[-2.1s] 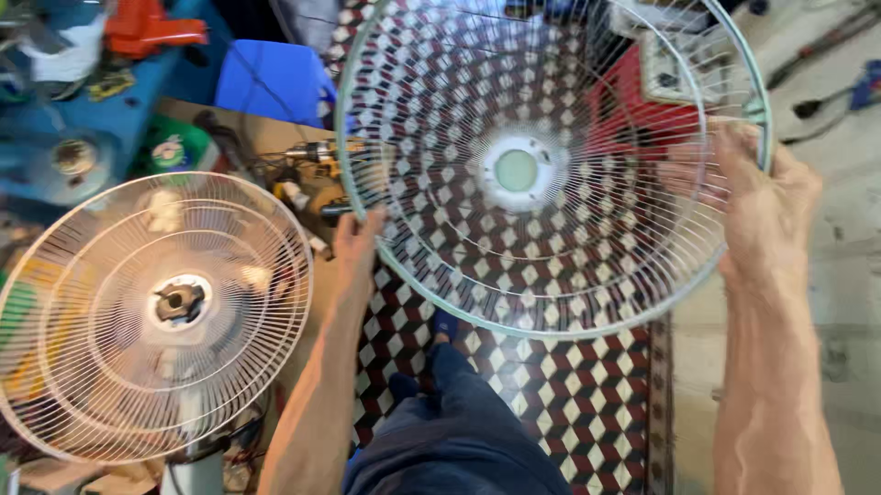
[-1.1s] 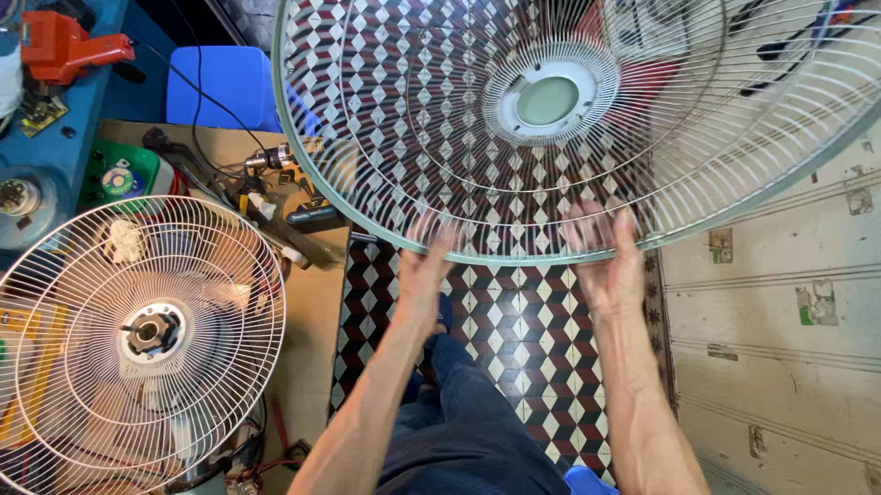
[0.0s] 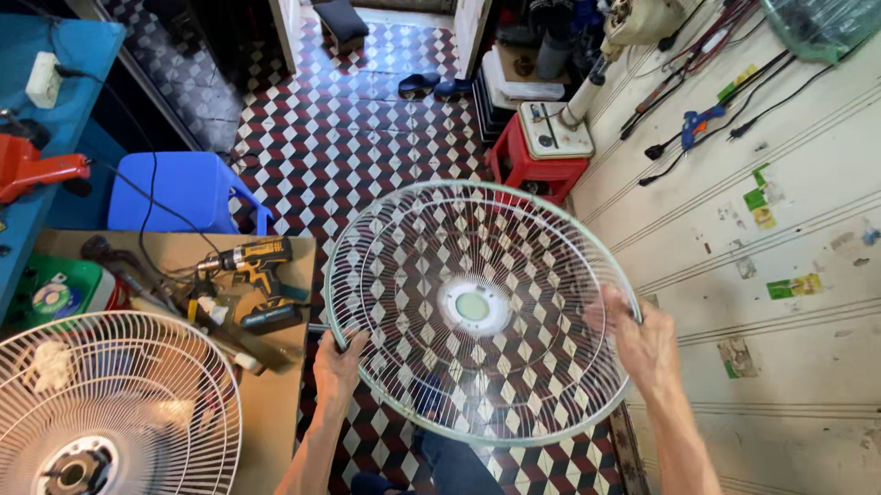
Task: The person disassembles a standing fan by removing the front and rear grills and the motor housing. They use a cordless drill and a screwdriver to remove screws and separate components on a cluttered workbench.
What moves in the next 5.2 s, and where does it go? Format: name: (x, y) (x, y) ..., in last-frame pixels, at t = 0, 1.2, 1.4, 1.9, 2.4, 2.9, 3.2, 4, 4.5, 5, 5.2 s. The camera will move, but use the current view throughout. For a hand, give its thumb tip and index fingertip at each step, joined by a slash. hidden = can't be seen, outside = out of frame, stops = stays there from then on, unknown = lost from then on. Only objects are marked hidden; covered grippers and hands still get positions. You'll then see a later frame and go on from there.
green-rimmed front fan grill: (476, 309) (555, 240) (573, 248) (618, 215) (623, 193) (602, 186) (572, 222) hidden hidden hidden hidden
black grill lock nut: (76, 472) (76, 472) (76, 472) (76, 472) (76, 472) (76, 472) (76, 472) (76, 472) (76, 472) outside outside
left hand: (364, 336)/(355, 336) (448, 238)/(436, 236) (490, 249)/(473, 233) (558, 257)/(546, 256) (571, 264)/(562, 270) (558, 263)/(549, 269) (503, 297)/(495, 296) (316, 472)/(308, 461) outside outside (19, 480)/outside
right hand: (611, 290)/(601, 294) (678, 236)/(678, 243) (664, 230)/(672, 230) (657, 206)/(669, 204) (655, 200)/(663, 181) (613, 203)/(632, 177) (522, 292)/(515, 277) (308, 422)/(304, 390) (24, 480)/(35, 421) (2, 488)/(8, 437) outside

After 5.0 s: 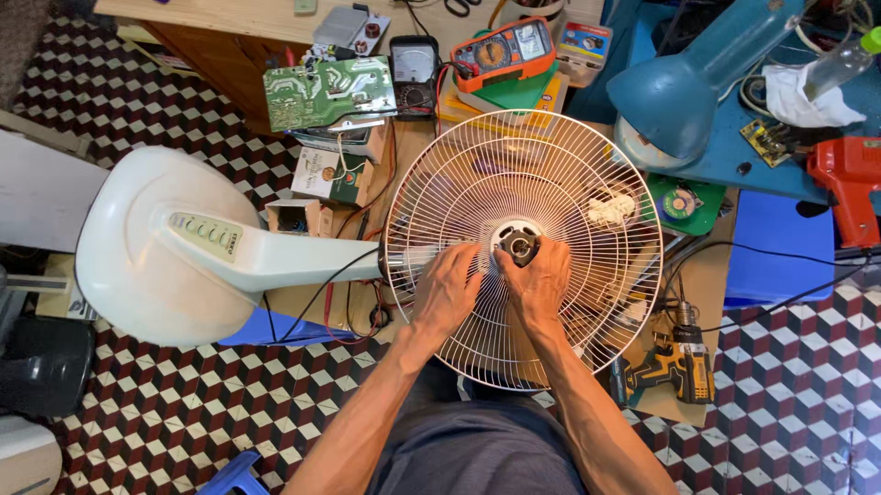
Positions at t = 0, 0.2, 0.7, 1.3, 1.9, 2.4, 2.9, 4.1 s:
left hand: (480, 274)/(476, 243) (498, 257)/(505, 216) (490, 274)/(510, 222) (494, 275)/(506, 244) (504, 275)/(512, 231) (512, 269)/(515, 224) (496, 248)/(508, 232) (495, 232)/(486, 239)
right hand: (497, 257)/(535, 245) (503, 251)/(538, 241) (507, 260)/(533, 238) (526, 264)/(559, 215) (536, 263)/(544, 235) (564, 270)/(573, 246) (563, 276)/(567, 254) (563, 273)/(561, 257)

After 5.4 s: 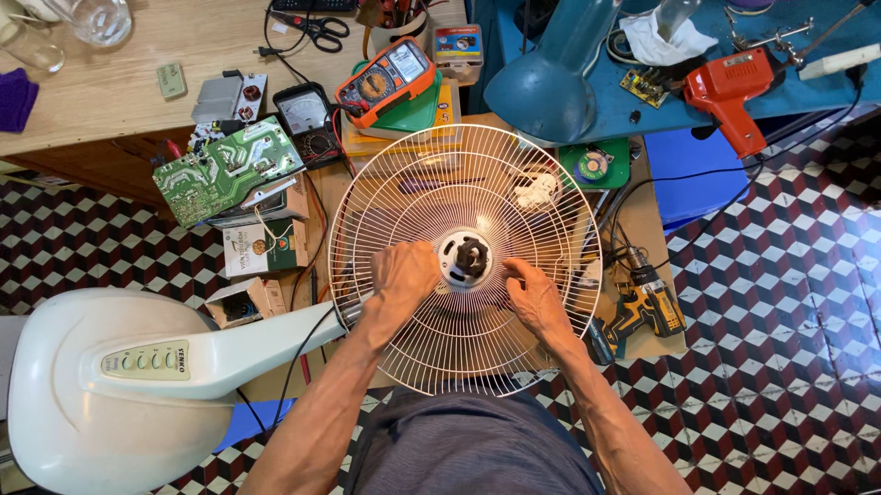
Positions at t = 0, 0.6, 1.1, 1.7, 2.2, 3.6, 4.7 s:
white rear fan grill: (465, 260) (468, 268) (470, 262) (471, 262) (466, 258) (493, 290) outside
black grill lock nut: (471, 256) (472, 259) (627, 295) hidden hidden hidden (571, 258)
left hand: (428, 258)/(423, 270) (360, 297)/(320, 277) (371, 311)/(372, 303) (369, 306)/(377, 297) (350, 313)/(363, 301) (375, 367)/(375, 342) (596, 473)/(590, 467)
right hand: (512, 281)/(505, 263) (464, 269)/(480, 246) (615, 293)/(650, 288) (580, 284)/(568, 285) (590, 280)/(577, 282) (618, 323)/(605, 318) outside

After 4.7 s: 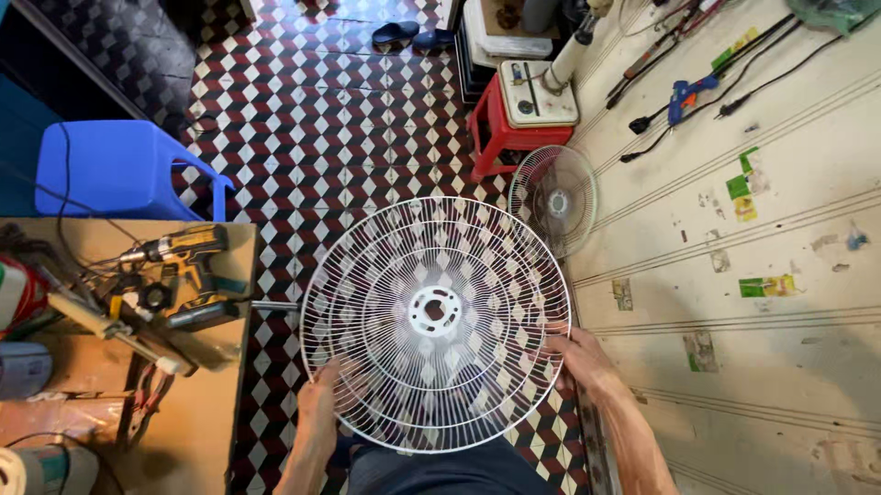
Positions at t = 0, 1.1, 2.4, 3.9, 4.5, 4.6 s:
white rear fan grill: (435, 316) (588, 213) hidden hidden hidden hidden
black power cord: hidden hidden hidden (90, 481) (155, 412) (156, 424)
left hand: (335, 368)/(343, 367) (528, 250)/(518, 256) (410, 273)/(407, 271) outside outside outside
right hand: (548, 342)/(539, 334) (621, 219)/(627, 208) (464, 237)/(454, 218) (81, 451)/(91, 437) (59, 348)/(72, 363) (38, 360)/(65, 371)

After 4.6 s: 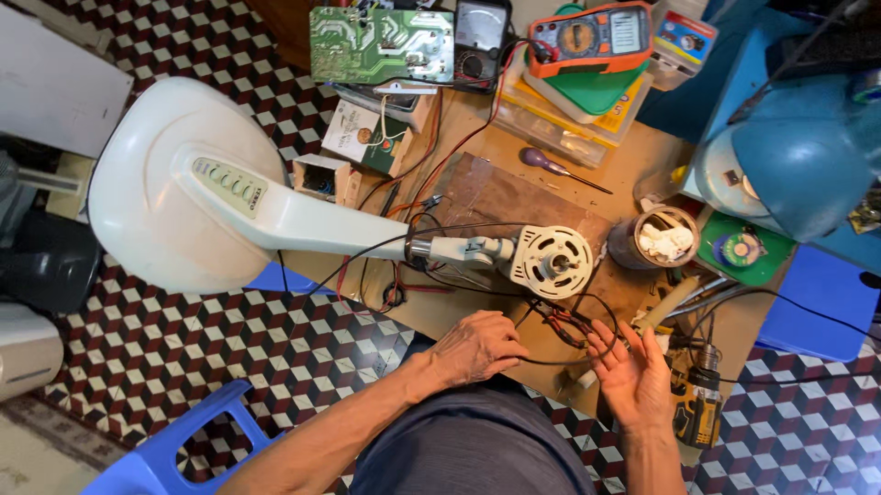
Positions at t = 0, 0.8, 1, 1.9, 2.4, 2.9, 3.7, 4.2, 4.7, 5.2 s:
white standing fan body: (292, 220) (292, 220) (292, 220) (292, 220) (292, 251) (294, 238) (291, 235) (297, 246) (308, 249) (300, 238)
black power cord: (540, 362) (438, 313) (466, 316) stops
two-compartment box of screws: (325, 180) (325, 180) (325, 180) (325, 180) (325, 180) (325, 180) (320, 194) (297, 141) (519, 236) (719, 389)
left hand: (517, 364)/(527, 352) (452, 230)/(447, 226) (503, 233)/(502, 205) (378, 276)/(386, 282) (314, 289)/(360, 268) (314, 290)/(364, 325) (283, 230)/(297, 249) (292, 237)/(298, 247) (323, 250)/(330, 253) (502, 262)/(494, 222)
right hand: (647, 332)/(619, 323) (471, 356)/(462, 335) (555, 343)/(548, 350) (591, 322)/(606, 285) (571, 316)/(577, 276) (485, 309)/(478, 306) (329, 197)/(344, 193) (327, 152)/(322, 139) (563, 248)/(556, 243) (758, 412)/(738, 420)

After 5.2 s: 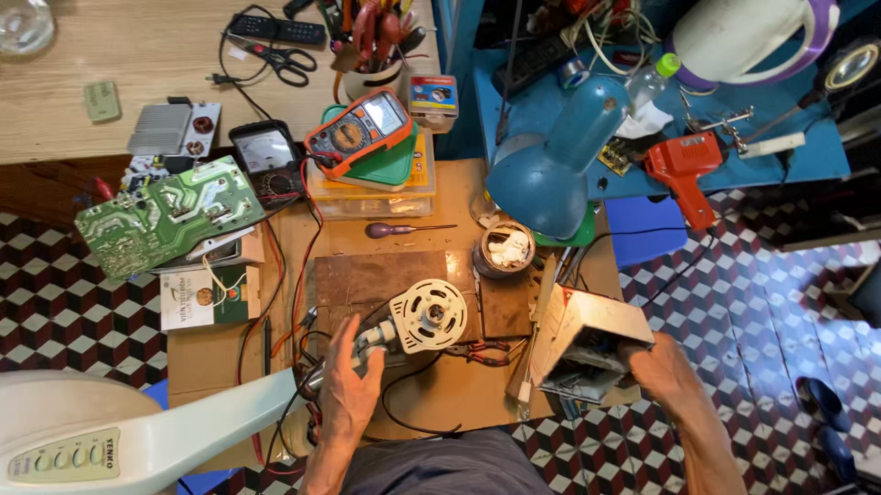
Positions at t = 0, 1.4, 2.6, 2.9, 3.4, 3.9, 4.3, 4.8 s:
two-compartment box of screws: (592, 346) (341, 250) (317, 254) (325, 234) (413, 224) (426, 226) (432, 226) (437, 203)
clear bottle with yellow cap: (485, 208) (485, 208) (452, 214) (489, 260) (635, 221) (583, 70) (583, 57) (583, 57)
left hand: (379, 350)/(354, 317) (319, 260)/(303, 235) (296, 249)/(290, 238) (309, 239)/(313, 229) (407, 222)/(412, 218) (429, 228)/(429, 220) (432, 218)/(432, 214) (432, 200)/(421, 198)
right hand: (624, 347)/(618, 358) (432, 244)/(438, 234) (426, 215)/(429, 205) (488, 263)/(496, 256) (637, 242)/(647, 225) (573, 85)/(586, 58) (581, 55)/(617, 15) (517, 231)/(510, 236)

